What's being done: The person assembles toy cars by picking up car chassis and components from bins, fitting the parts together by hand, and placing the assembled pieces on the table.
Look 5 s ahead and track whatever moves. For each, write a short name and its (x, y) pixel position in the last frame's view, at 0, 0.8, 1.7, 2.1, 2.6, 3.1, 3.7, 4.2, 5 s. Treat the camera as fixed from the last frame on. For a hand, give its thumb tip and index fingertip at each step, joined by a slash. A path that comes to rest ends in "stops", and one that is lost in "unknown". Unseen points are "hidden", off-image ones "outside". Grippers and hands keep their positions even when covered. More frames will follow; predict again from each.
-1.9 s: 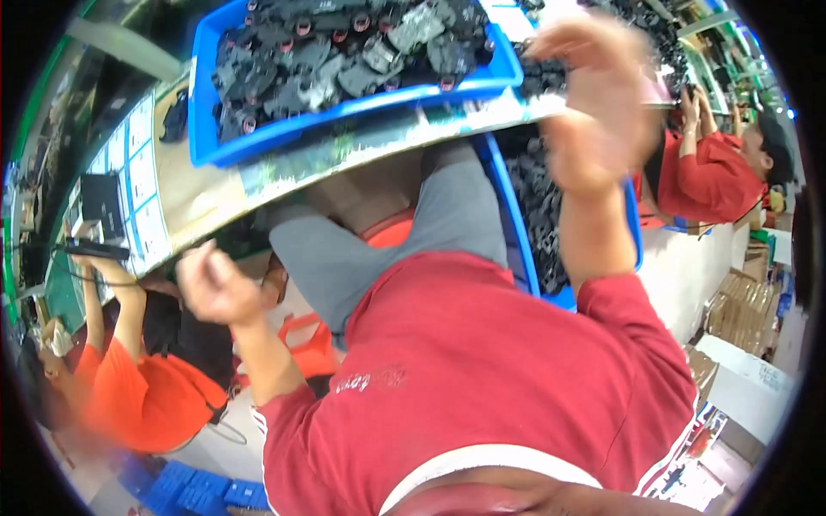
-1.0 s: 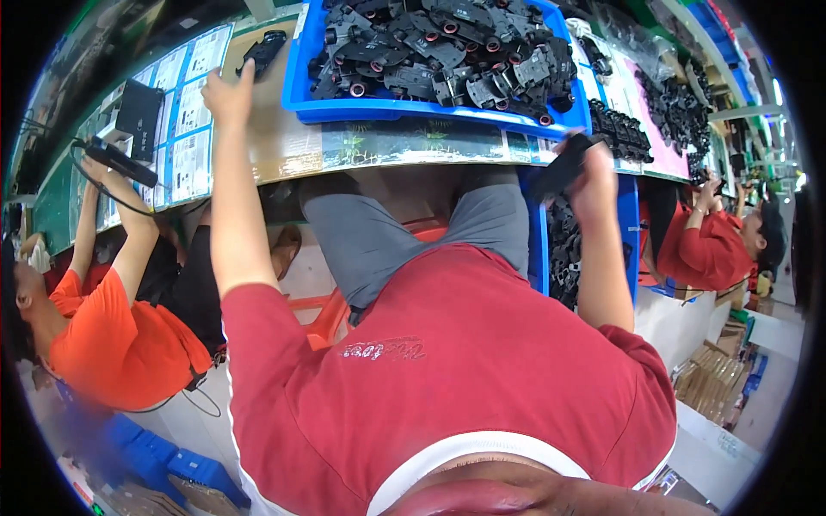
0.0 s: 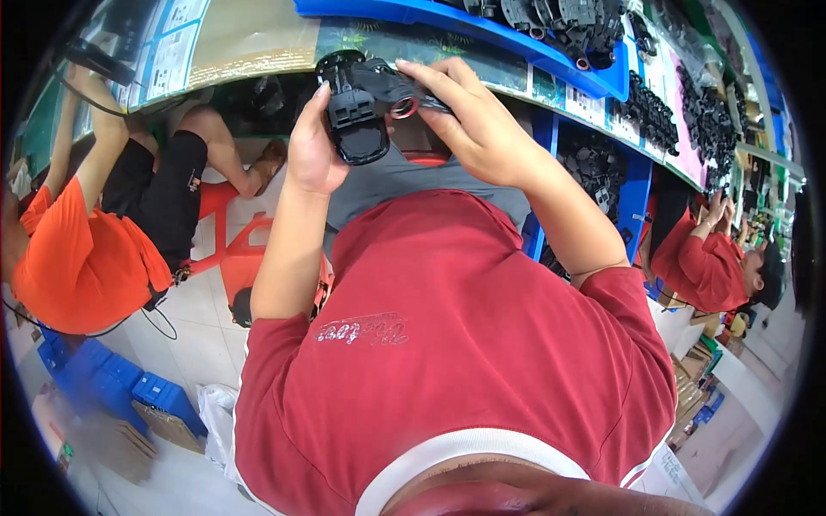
black toy car body shell: (351, 114) (404, 117) (392, 127) hidden hidden hidden hidden hidden hidden
black toy car chassis: (394, 88) (445, 128) (403, 119) (374, 103) (225, 11) outside stops
black toy car chassis: hidden hidden hidden hidden hidden (601, 3) (594, 7) (570, 100) (655, 89)
left hand: (324, 86)/(368, 76) (391, 113)/(405, 88) (366, 116)/(396, 87) (369, 101)/(367, 73) (217, 14)/(215, 9) outside (361, 48)/(360, 43) (567, 107)/(564, 91) (463, 98)/(466, 102)
right hand: (426, 116)/(408, 73) (420, 163)/(451, 107) (415, 174)/(424, 121) (427, 172)/(449, 156) (529, 119)/(538, 123) (611, 33)/outside (625, 28)/(622, 6) (582, 128)/(582, 98) (647, 96)/(664, 102)

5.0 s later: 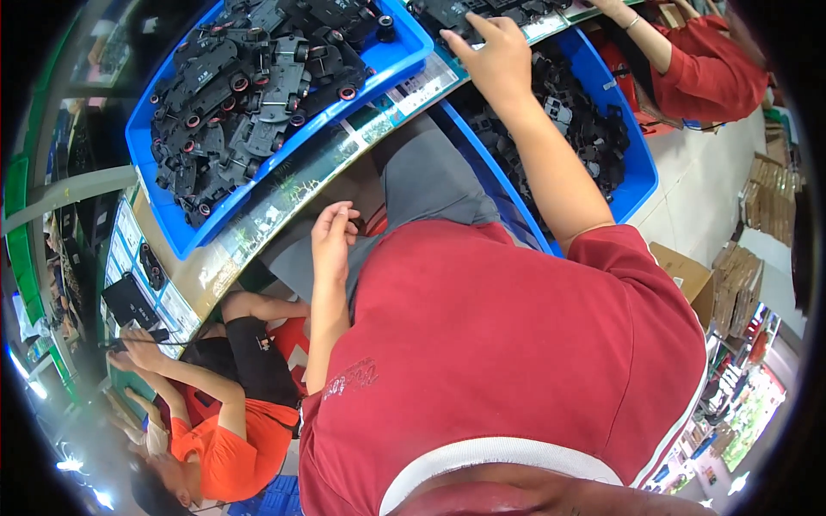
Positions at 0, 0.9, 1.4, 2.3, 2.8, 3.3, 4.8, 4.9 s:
black toy car chassis: (452, 18) (481, 61) (277, 220) (169, 277) (161, 287) stops
black toy car chassis: hidden hidden hidden (459, 15) (457, 60) (452, 75) (472, 11) (472, 12)
left hand: (344, 209)/(352, 202) (372, 199)/(379, 190) (290, 224)/(300, 196) (161, 282)/(171, 280) (183, 296)/(182, 311) (193, 286)/(189, 300) (208, 281)/(199, 290) (208, 281)/(199, 290)
right hand: (452, 36)/(474, 16) (474, 67)/(492, 51) (333, 198)/(304, 135) outside (460, 76)/(470, 46) (447, 95)/(458, 55) (465, 9)/outside (463, 9)/outside

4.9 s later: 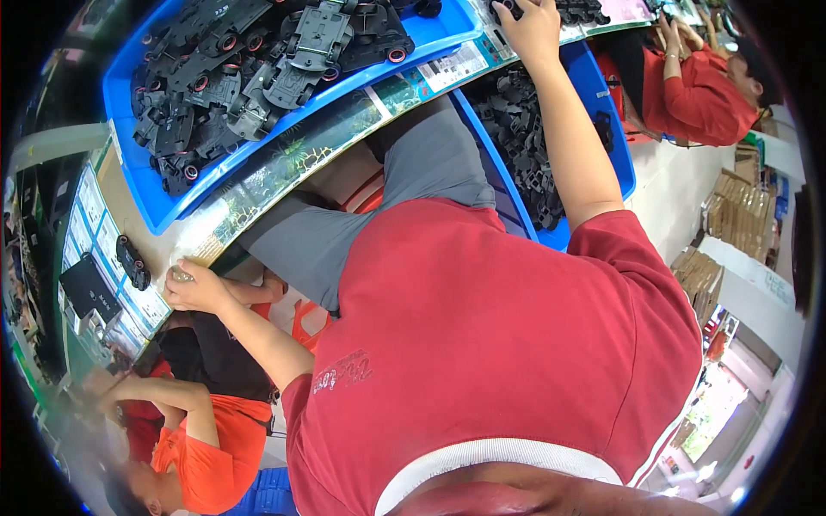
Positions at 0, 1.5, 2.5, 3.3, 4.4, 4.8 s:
black toy car chassis: (508, 9) (541, 27) (170, 256) (149, 241) stops
black toy car chassis: hidden hidden outside (537, 13) (527, 2) (359, 108)
left hand: (183, 259)/(172, 269) (270, 211)/(270, 208) (167, 254)/(173, 248) (175, 265)/(178, 267) (192, 266)/(192, 266) (325, 209)/(315, 157)
right hand: (501, 4)/outside (550, 28)/(547, 25) outside (522, 16)/(540, 2) (530, 17)/(546, 0) (414, 144)/(409, 81)

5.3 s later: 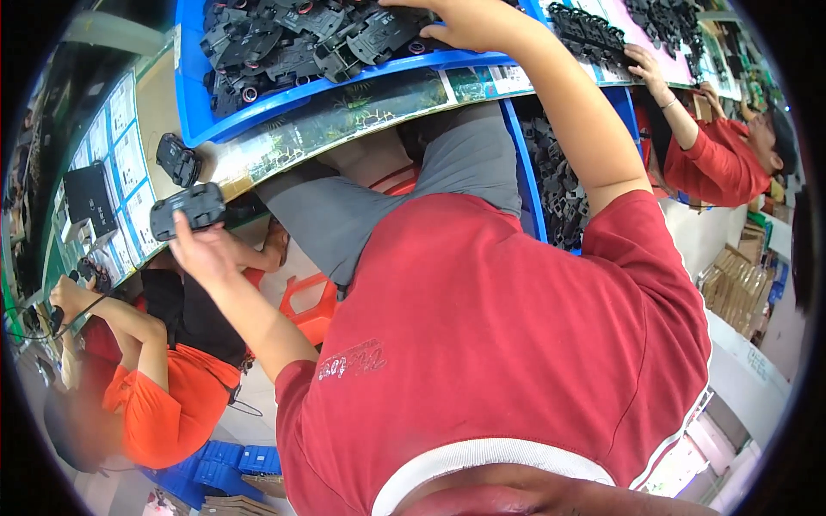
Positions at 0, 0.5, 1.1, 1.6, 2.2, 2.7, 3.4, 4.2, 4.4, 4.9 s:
black toy car chassis: (187, 210) (152, 211) (152, 209) (153, 210) (153, 210) (153, 210) (153, 210) (153, 210) (153, 210) hidden
black toy car chassis: (387, 31) (574, 42) (563, 44) (555, 46) (555, 57) (568, 66) (275, 150) (121, 163) (131, 141) (130, 145)
black toy car chassis: hidden hidden hidden hidden hidden hidden hidden (458, 19) (521, 15) (586, 53)
left hand: (179, 213)/(181, 198) (139, 213)/(150, 212) (137, 226)/(158, 234) (153, 235)/(159, 242) (154, 244)/(160, 248) (169, 234)/(168, 237) (268, 159)/(264, 142) (112, 169)/(118, 167) (121, 144)/(128, 146) (158, 148)/(148, 149)
right hand: (432, 29)/outside (585, 45)/(593, 27) (554, 44)/(556, 27) (554, 58)/(557, 35) (548, 60)/(568, 50) (562, 73)/(585, 65) (461, 54)/(472, 7) (467, 31)/(478, 7) (502, 20)/outside (606, 56)/(616, 54)

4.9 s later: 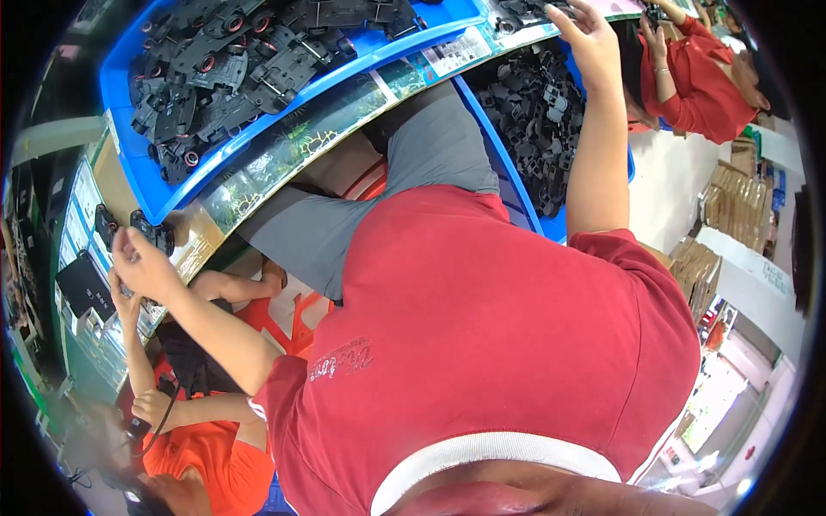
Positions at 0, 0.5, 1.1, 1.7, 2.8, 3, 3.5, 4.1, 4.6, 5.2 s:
black toy car chassis: (529, 10) (504, 27) (505, 16) (506, 6) (262, 180) (176, 260) (145, 285) (146, 265) stops
black toy car chassis: hidden hidden hidden hidden hidden (390, 1) outside (492, 23) (480, 21) hidden
left hand: (132, 226)/(123, 228) (163, 244)/(158, 240) (180, 235)/(175, 229) (185, 229)/(180, 224) (261, 172)/(270, 149) (191, 242)/(178, 225) (142, 283)/(146, 280) (136, 282)/(140, 290) (130, 282)/(129, 287) (137, 273)/(137, 273)
right hand: (552, 9)/(564, 4) (494, 44)/(499, 18) (527, 3)/outside (501, 1)/outside (380, 76)/(387, 41) (408, 6)/outside (501, 5)/outside (516, 33)/(500, 6) (477, 28)/(483, 9) outside

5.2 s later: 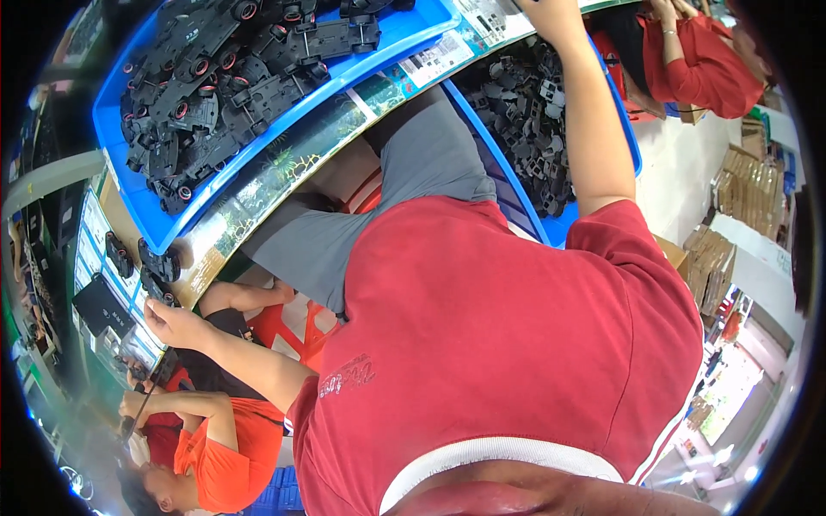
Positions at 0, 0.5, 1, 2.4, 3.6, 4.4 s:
black toy car chassis: hidden hidden (419, 34) (148, 315) hidden hidden
black toy car chassis: hidden hidden hidden (502, 17) (556, 2) outside
left hand: (150, 301)/(151, 299) (160, 291)/(159, 288) (253, 223)/(258, 198) (145, 322)/(146, 318) (149, 322)/(151, 317) (152, 321)/(156, 312)
right hand: outside outside (413, 78)/(436, 13) (503, 30)/(521, 7) outside outside

